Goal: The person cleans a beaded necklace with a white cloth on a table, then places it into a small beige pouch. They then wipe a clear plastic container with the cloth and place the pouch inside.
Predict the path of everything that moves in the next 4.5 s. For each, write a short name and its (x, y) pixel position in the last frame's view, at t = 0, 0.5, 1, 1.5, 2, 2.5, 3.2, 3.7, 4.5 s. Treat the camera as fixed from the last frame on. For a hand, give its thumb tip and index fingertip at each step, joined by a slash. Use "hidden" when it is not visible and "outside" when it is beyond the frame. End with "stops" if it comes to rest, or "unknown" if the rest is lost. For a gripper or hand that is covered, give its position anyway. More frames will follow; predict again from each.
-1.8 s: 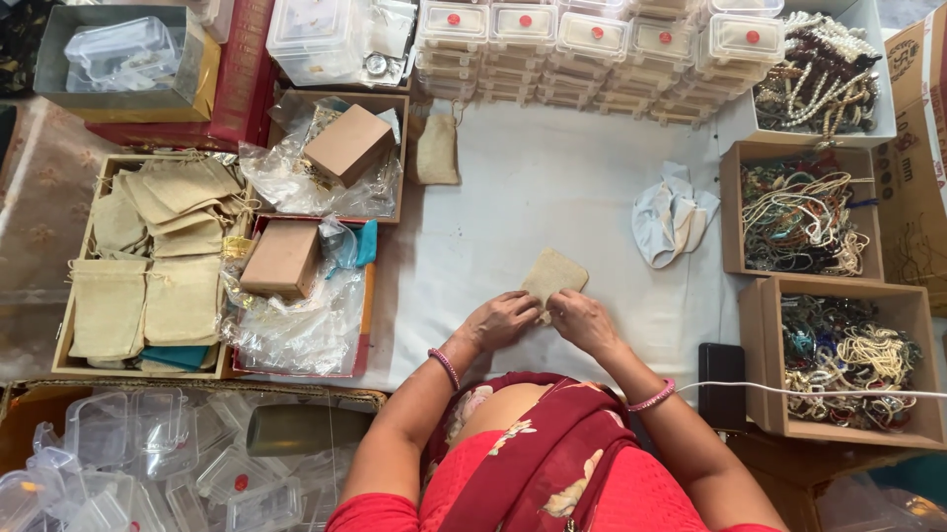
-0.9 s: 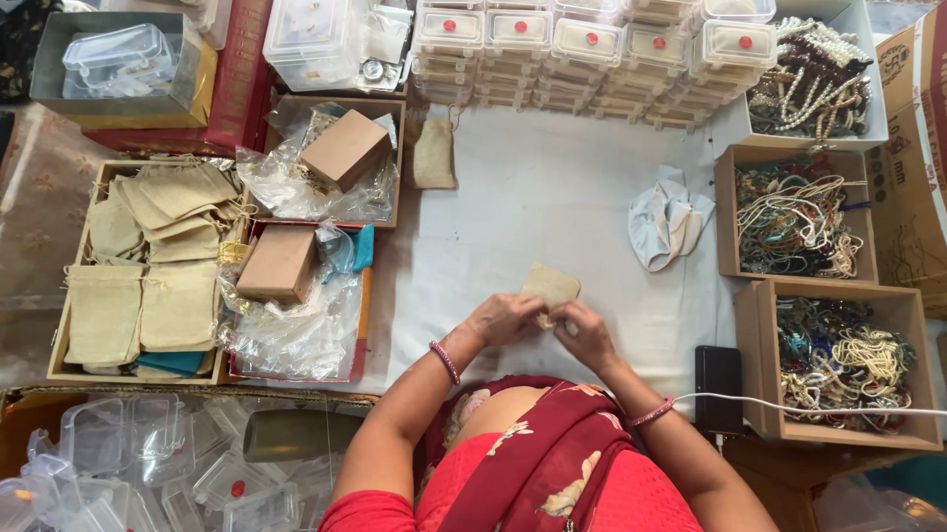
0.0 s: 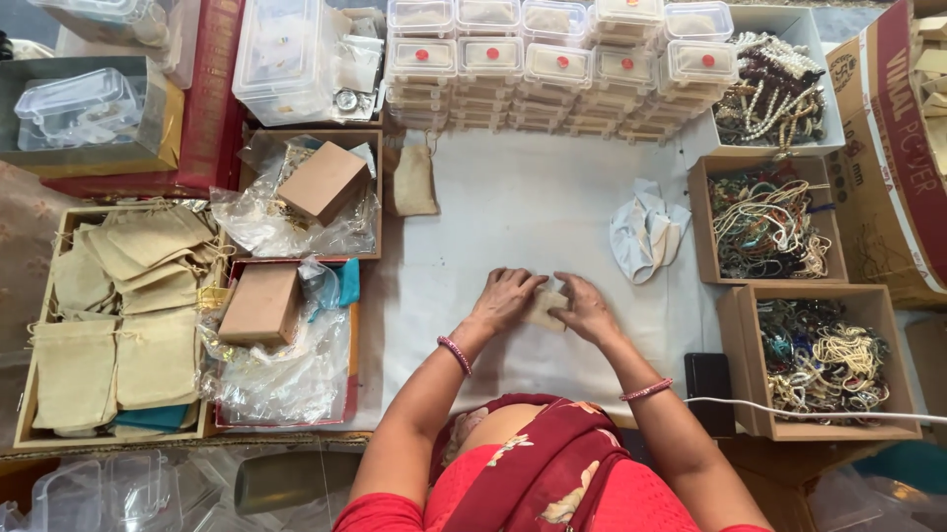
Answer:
small beige drawstring pouch: (547, 309) (675, 294) (665, 312) stops
white cloth: (647, 232) (647, 232) (647, 232) (633, 223) (634, 229) (626, 231) (607, 258) (516, 252) (539, 231)
clear plastic container with red dot: hidden hidden hidden hidden outside outside (495, 275) (503, 286) (515, 289)
left hand: (527, 296)/(544, 277) (516, 306)/(522, 296) (517, 316)/(516, 302) (162, 452)/(131, 464) outside outside (492, 283)/(463, 254) (497, 298)/(489, 271) (522, 312)/(500, 265)
right hand: (553, 308)/(558, 268) (671, 312)/(677, 301) (616, 283)/(650, 259) (605, 261)/(610, 240) (610, 264)/(612, 248) (610, 261)/(611, 254) (592, 279)/(595, 262) (484, 298)/(496, 257) (518, 257)/(541, 225)

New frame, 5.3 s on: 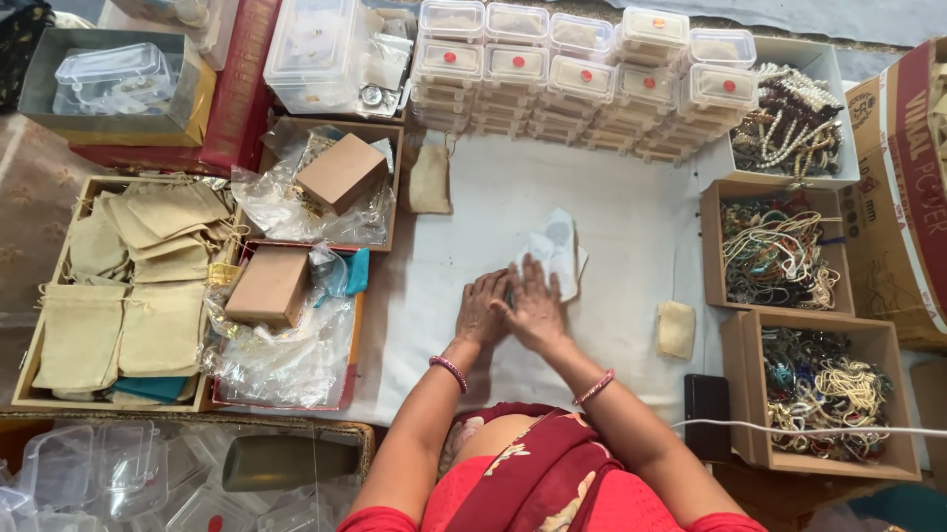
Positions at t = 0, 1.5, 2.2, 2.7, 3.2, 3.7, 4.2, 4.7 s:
white cloth: (552, 254) (548, 266) (565, 279) (560, 266) (546, 252) (542, 252) (542, 263) (530, 264)
clear plastic container with red dot: (521, 293) (520, 302) (541, 279) (522, 287) (513, 282) (516, 275) (505, 285) (504, 285)
left hand: (519, 321)/(510, 276) (524, 328)/(508, 280) (534, 293)/(526, 314) (528, 322)/(491, 269) (509, 305)/(491, 265) (520, 316)/(483, 264) (510, 310)/(478, 262) (497, 304)/(479, 262)
right hand: (494, 301)/(514, 261) (545, 310)/(526, 301) (565, 284)/(569, 269) (527, 285)/(538, 248) (514, 278)/(513, 255) (515, 275)/(532, 235) (506, 294)/(498, 282) (501, 304)/(487, 285)

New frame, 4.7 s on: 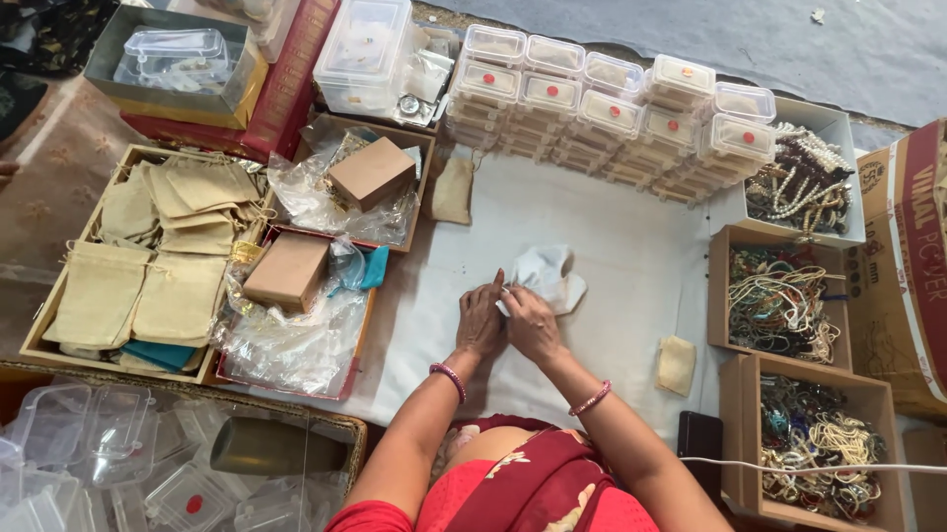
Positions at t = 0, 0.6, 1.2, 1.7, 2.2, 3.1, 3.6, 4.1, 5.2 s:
white cloth: (546, 278) (540, 287) (546, 288) (545, 282) (567, 266) (576, 285) (540, 287) (565, 276) (559, 250)
left hand: (507, 315)/(497, 270) (509, 326)/(495, 271) (507, 320)/(493, 270) (512, 325)/(497, 270) (519, 323)/(503, 272) (519, 325)/(501, 271) (510, 325)/(498, 271) (520, 328)/(497, 272) (520, 342)/(504, 273)
right hand: (513, 313)/(502, 293) (530, 324)/(512, 307) (529, 328)/(515, 315) (520, 317)/(505, 307) (551, 288)/(538, 274) (552, 298)/(547, 289) (527, 321)/(507, 299) (548, 317)/(540, 296) (538, 284)/(534, 279)

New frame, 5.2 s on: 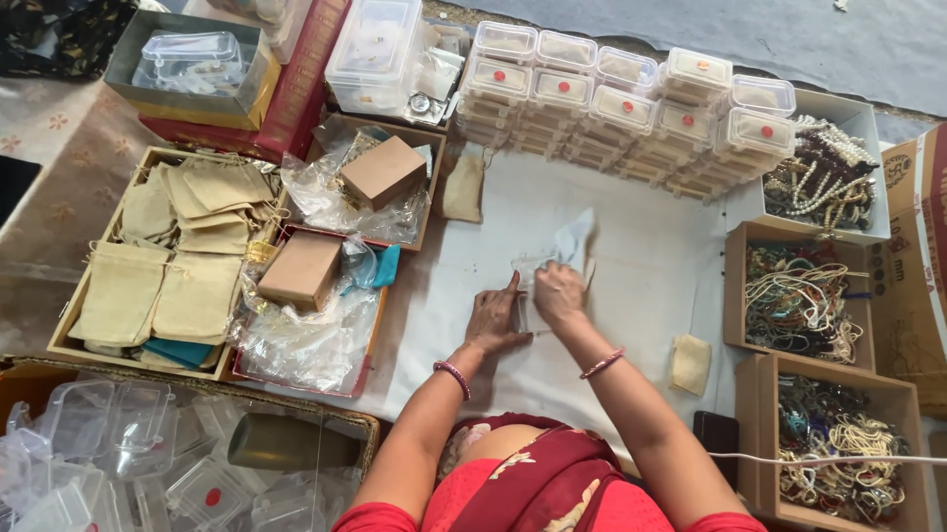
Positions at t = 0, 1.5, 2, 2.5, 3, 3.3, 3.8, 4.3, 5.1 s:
white cloth: (570, 250) (556, 285) (582, 316) (549, 322) (556, 319) (559, 308) (556, 318) (563, 309) (594, 329)
clear plastic container with red dot: (536, 293) (538, 301) (550, 290) (554, 287) (550, 288) (549, 280) (553, 283) stops
left hand: (529, 342)/(514, 273) (532, 338)/(518, 275) (531, 339)/(525, 281) (527, 338)/(525, 279) (527, 338)/(521, 280) (527, 333)/(518, 273) (529, 338)/(526, 281) (533, 337)/(525, 277) (531, 342)/(531, 286)
right hand: (548, 284)/(544, 279) (542, 318)/(529, 305) (557, 306)/(560, 309) (527, 309)/(533, 320) (544, 320)/(527, 319) (531, 317)/(529, 308) (546, 314)/(551, 316) (545, 327)/(531, 322) (551, 313)/(553, 316)

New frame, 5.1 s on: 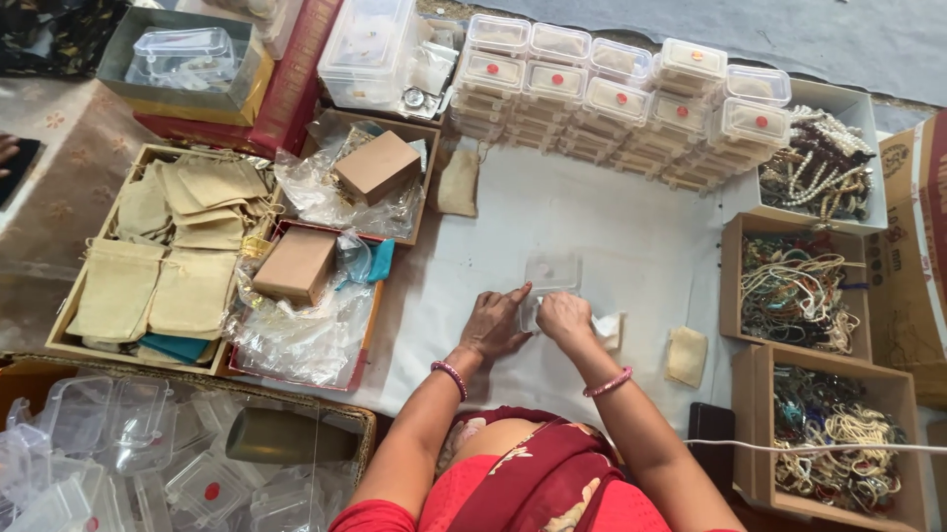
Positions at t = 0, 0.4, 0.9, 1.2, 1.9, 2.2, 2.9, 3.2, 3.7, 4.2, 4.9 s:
white cloth: (592, 325) (567, 320) (583, 278) (583, 277) (579, 276) (581, 280) (578, 301) (593, 288) (601, 295) (576, 305) (568, 305)
right hand: (548, 310)/(551, 312) (534, 300)/(531, 303) (529, 284)/(529, 275) (536, 286)/(522, 274) (539, 278)/(524, 273) (539, 284)/(524, 277) (537, 284)/(531, 279) (572, 278)/(560, 275) (564, 275)/(566, 278) (545, 286)/(548, 284) (552, 288)/(531, 282)

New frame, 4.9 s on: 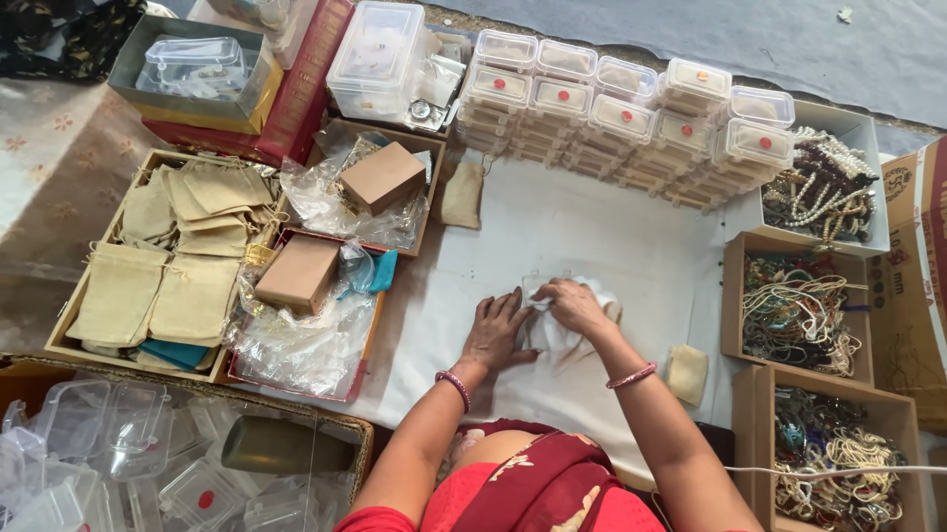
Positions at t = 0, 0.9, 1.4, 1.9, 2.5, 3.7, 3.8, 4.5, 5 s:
white cloth: (570, 321) (600, 289) (563, 312) (569, 302) (549, 302) (554, 300) (555, 308) (556, 323) (540, 328)
clear plastic container with red dot: (547, 309) (540, 285) (521, 306) (518, 304) (510, 307) (514, 306) (517, 309) (528, 297) (525, 297)
left hand: (537, 357)/(526, 307) (495, 278)/(512, 290) (495, 292)/(512, 291) (494, 290)/(518, 291) (484, 287)/(515, 290) (496, 288)/(510, 288) stops
right hand: (554, 303)/(533, 296) (618, 300)/(620, 271) (517, 320)/(522, 295) (509, 312)/(530, 278) (493, 330)/(507, 290) (502, 328)/(513, 285) (502, 343)/(510, 300) (550, 314)/(545, 298) (530, 317)/(551, 298)

